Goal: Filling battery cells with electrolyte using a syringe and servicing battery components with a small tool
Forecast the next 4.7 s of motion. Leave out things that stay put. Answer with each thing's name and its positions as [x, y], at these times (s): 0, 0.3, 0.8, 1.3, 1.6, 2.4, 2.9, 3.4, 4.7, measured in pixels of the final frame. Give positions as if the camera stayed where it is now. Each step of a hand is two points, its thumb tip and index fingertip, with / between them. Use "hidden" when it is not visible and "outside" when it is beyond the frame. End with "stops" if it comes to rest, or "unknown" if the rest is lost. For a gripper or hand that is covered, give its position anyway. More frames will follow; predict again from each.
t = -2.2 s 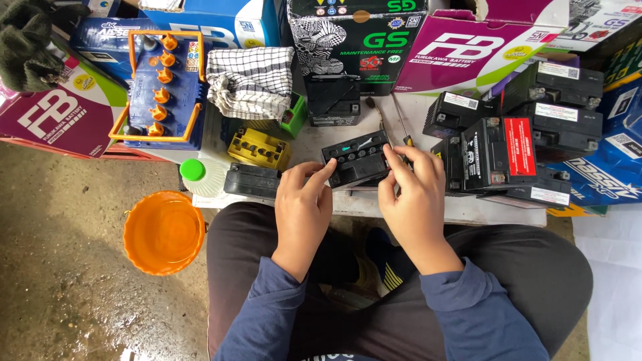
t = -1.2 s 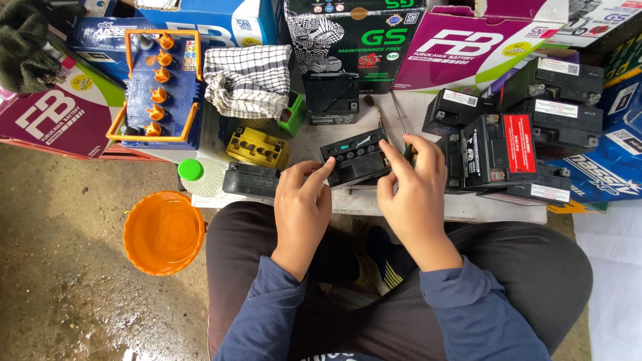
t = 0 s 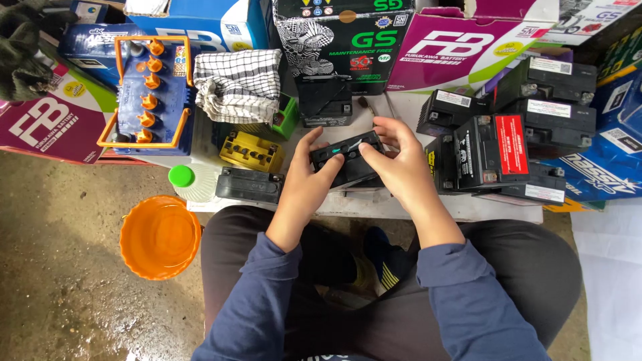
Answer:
small black battery with six cell holes: [347, 159] [346, 160] [346, 160] [346, 160] [346, 160] [346, 160] [347, 164] [369, 174] [626, 274]
battery cover strip with white label: hidden hidden hidden [329, 99] [320, 103] [394, 142] [407, 164] [440, 209] [540, 304]
left hand: [341, 156]/[320, 129] [317, 123]/[312, 101] [308, 120]/[315, 95] [311, 115]/[313, 103] [298, 122]/[300, 109] [325, 183]/[299, 143] [352, 198]/[320, 152] [378, 218]/[339, 167] [631, 275]/outside
right hand: [359, 147]/[374, 121] [369, 133]/[386, 115] [383, 132]/[395, 110] [387, 133]/[397, 110] [388, 132]/[394, 110] [413, 141]/[416, 121] [414, 150]/[403, 135] [450, 195]/[435, 176] [567, 313]/[566, 298]

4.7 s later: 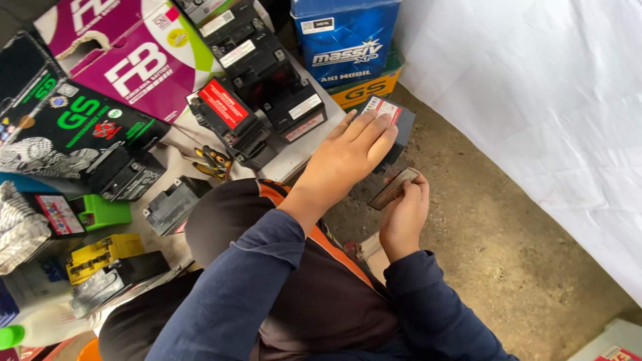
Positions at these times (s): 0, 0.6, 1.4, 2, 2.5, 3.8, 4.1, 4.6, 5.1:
small black battery with six cell holes: [386, 130] [380, 138] [362, 141] [359, 144] [356, 147] [143, 196] [119, 217] [150, 217] [137, 221]
battery cover strip with white label: [393, 189] [394, 171] [380, 175] [387, 160] [378, 166] [237, 142] [131, 166] [141, 170] [114, 187]
left hand: [378, 132]/[394, 124] [381, 139]/[389, 136] [351, 136]/[367, 131] [340, 151]/[363, 126] [337, 157]/[361, 132] [180, 232]/[109, 205] [157, 237]/[97, 221] [178, 238]/[134, 220] [164, 238]/[117, 213]
right hand: [412, 180]/[406, 168] [398, 175]/[403, 143] [388, 163]/[388, 147] [397, 145]/[399, 128] [388, 152]/[387, 142] [231, 120]/[216, 97] [105, 150]/[88, 126] [137, 163]/[128, 132] [123, 188]/[100, 155]

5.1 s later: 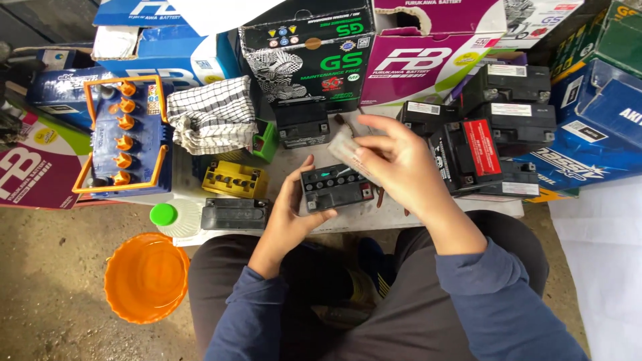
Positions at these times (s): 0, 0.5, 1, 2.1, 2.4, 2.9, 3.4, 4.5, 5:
battery cover strip with white label: [349, 151] [331, 172] [344, 159] [326, 174] [329, 177] [333, 176] stops
left hand: [338, 214]/[314, 165] [315, 198]/[298, 157] [299, 189]/[292, 161] [303, 181]/[302, 162] [302, 180]/[301, 169] [303, 181]/[303, 168] [302, 182]/[308, 168] [307, 186]/[312, 166] [310, 177]/[316, 166]
right hand: [358, 158]/[360, 119] [339, 169]/[316, 139] [350, 156]/[335, 113] [328, 172]/[314, 166] [329, 173]/[314, 157] [348, 179]/[337, 160] [366, 173]/[363, 153] [366, 169]/[360, 159] [354, 161]/[347, 156]

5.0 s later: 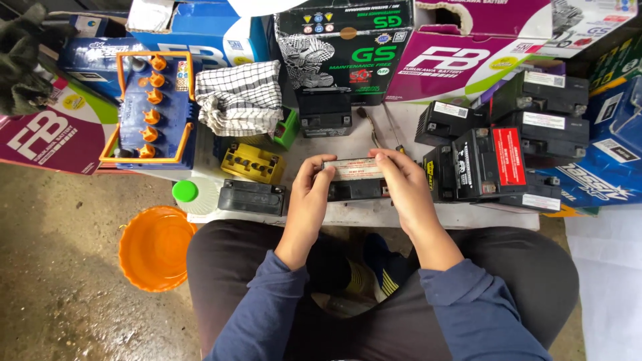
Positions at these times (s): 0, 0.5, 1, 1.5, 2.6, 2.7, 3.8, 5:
small black battery with six cell holes: [356, 182] [358, 180] [358, 181] [355, 182] [351, 185] [355, 186] [416, 129] [411, 144]
battery cover strip with white label: [355, 169] [358, 169] [356, 171] [355, 171] [350, 175] [355, 176] [429, 121] [421, 136]
small black battery with plain top: hidden hidden hidden hidden hidden hidden [382, 177] [368, 178]
left hand: [329, 168]/[335, 157] [332, 163]/[337, 162] [350, 166]/[346, 160] [328, 165]/[339, 148] [354, 214]/[331, 161] [357, 216]/[334, 162] [357, 203]/[387, 158] [359, 213]/[368, 188]
right hand: [376, 156]/[369, 150] [383, 159]/[371, 154] [361, 164]/[374, 143] [386, 156]/[384, 138] [363, 212]/[368, 158] [364, 212]/[372, 161] [396, 154]/[455, 126] [394, 169]/[445, 143]

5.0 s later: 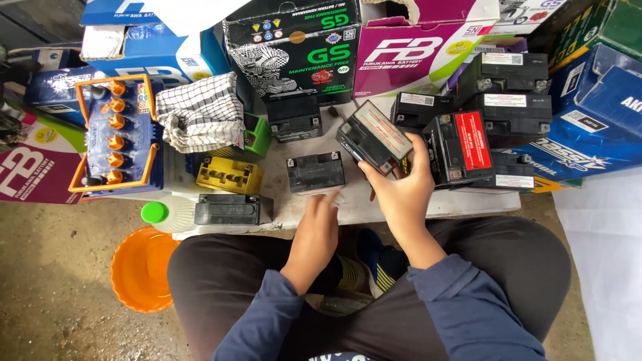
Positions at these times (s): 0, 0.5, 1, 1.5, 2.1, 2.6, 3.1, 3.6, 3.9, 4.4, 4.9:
small black battery with six cell holes: [374, 138] [336, 177] [302, 149] [307, 156] [321, 169] [339, 181] [366, 168] [377, 141] [367, 135] [361, 128] [362, 128]
battery cover strip with white label: [383, 129] [345, 170] [309, 142] [312, 151] [328, 165] [349, 176] [375, 163] [387, 132] [375, 124] [369, 117] [368, 121]
yellow-black screwdriver and small yellow tool: [365, 147] [365, 147] [367, 140] [355, 155] [372, 171] [383, 186] [407, 212] [406, 201] [413, 204] [418, 207] [422, 204]
red-handled pliers: [374, 191] [382, 191] [389, 191] [394, 192] [382, 171] [387, 182] [396, 221] [388, 208] [393, 213] [398, 213] [400, 209]
worn white-handled toothbrush: [343, 134] [343, 134] [343, 134] [346, 137] [373, 135] [368, 208] [382, 219] [359, 217] stops
left hand: [334, 213]/[339, 186] [360, 180]/[316, 165] [310, 152]/[289, 139] [316, 152]/[302, 146] [325, 172]/[312, 162] [346, 185]/[323, 170] [379, 167]/[341, 157] [394, 131]/[354, 138] [380, 121]/[339, 139] [369, 119]/[343, 133] [376, 137]/[340, 130]
right hand: [361, 165]/[407, 134] [335, 202]/[371, 174] [355, 173]/[370, 141] [355, 178]/[373, 141] [372, 188]/[388, 176] [387, 205]/[394, 193] [419, 233]/[428, 212] [408, 217]/[415, 205] [413, 220]/[417, 214] [416, 218]/[422, 215] [418, 219]/[426, 213]

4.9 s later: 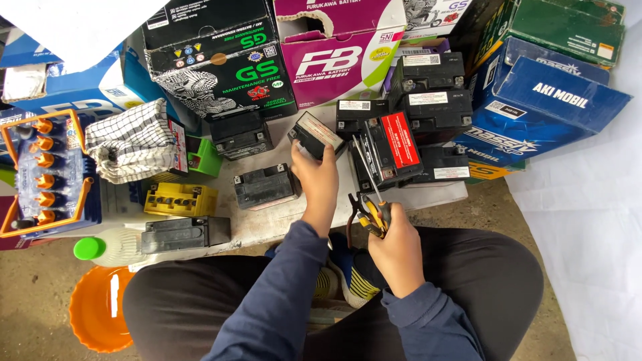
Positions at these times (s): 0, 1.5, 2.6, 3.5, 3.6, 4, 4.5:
yellow-black screwdriver and small yellow tool: [374, 208] [269, 227] [283, 222] [288, 216] [288, 216] [296, 211] [273, 222]
red-handled pliers: [356, 215] [202, 245] [222, 225] [205, 245] stops
left hand: [330, 146]/[296, 142] [249, 237]/[243, 231] [273, 230]/[248, 208] [232, 181]/[234, 160] [237, 177]/[237, 163] [219, 184]/[220, 155] [273, 252]/[246, 217]
right hand: [374, 222]/[382, 216] [269, 245]/[275, 228] [267, 241]/[280, 231] [273, 233]/[283, 225] [274, 233]/[284, 224] [280, 228]/[290, 218] [280, 230]/[275, 219]

